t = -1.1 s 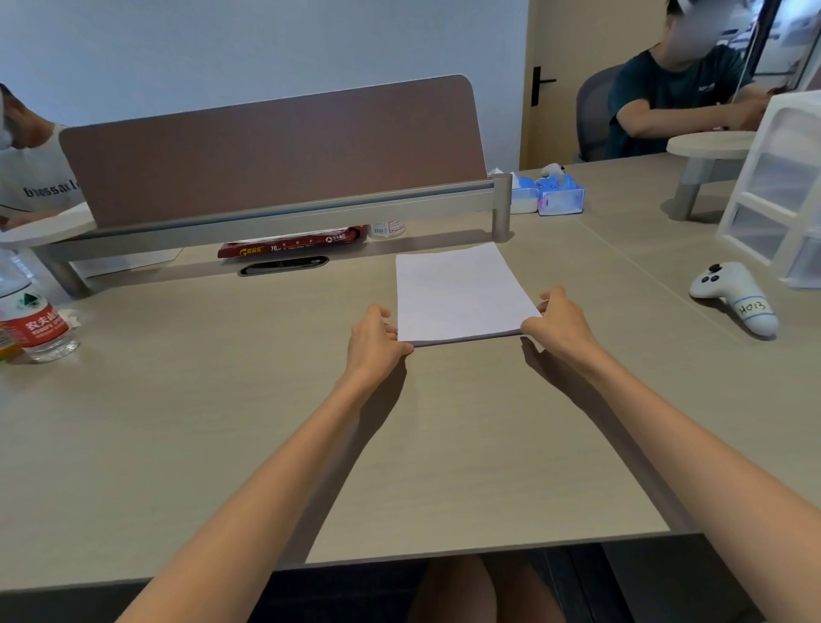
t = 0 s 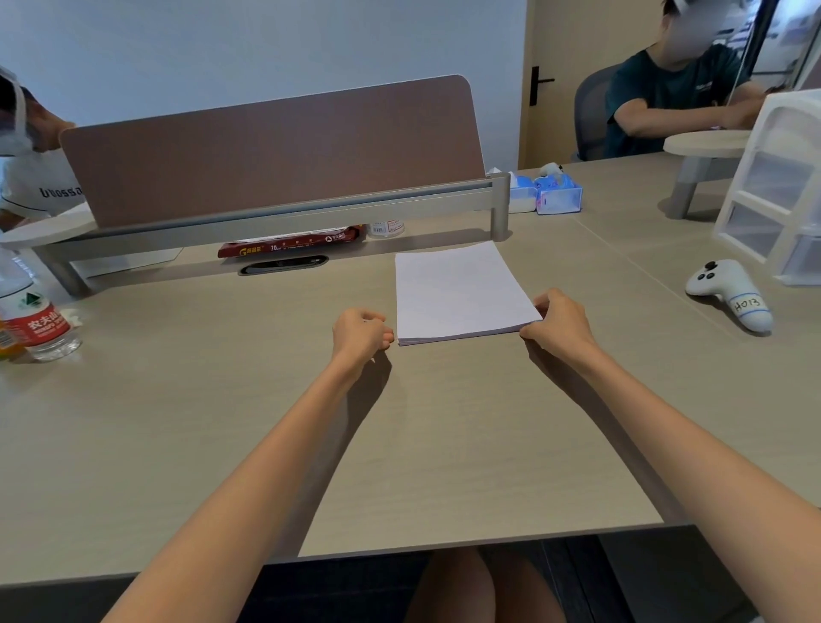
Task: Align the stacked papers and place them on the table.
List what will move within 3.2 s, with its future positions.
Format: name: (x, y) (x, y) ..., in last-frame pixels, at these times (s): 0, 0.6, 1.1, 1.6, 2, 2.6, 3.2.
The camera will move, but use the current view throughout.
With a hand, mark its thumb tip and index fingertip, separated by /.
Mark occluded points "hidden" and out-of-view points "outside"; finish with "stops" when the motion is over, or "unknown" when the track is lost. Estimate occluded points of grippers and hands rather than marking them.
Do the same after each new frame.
left hand: (370, 332)/(383, 322) (413, 286)/(418, 276) (440, 309)/(434, 287) (432, 267)/(423, 245) (437, 247)/(431, 232) (432, 265)/(423, 253) (435, 253)/(432, 238)
right hand: (530, 331)/(536, 311) (506, 285)/(508, 272) (481, 305)/(487, 282) (483, 263)/(486, 246) (468, 240)/(472, 225) (464, 263)/(469, 248) (463, 249)/(467, 232)

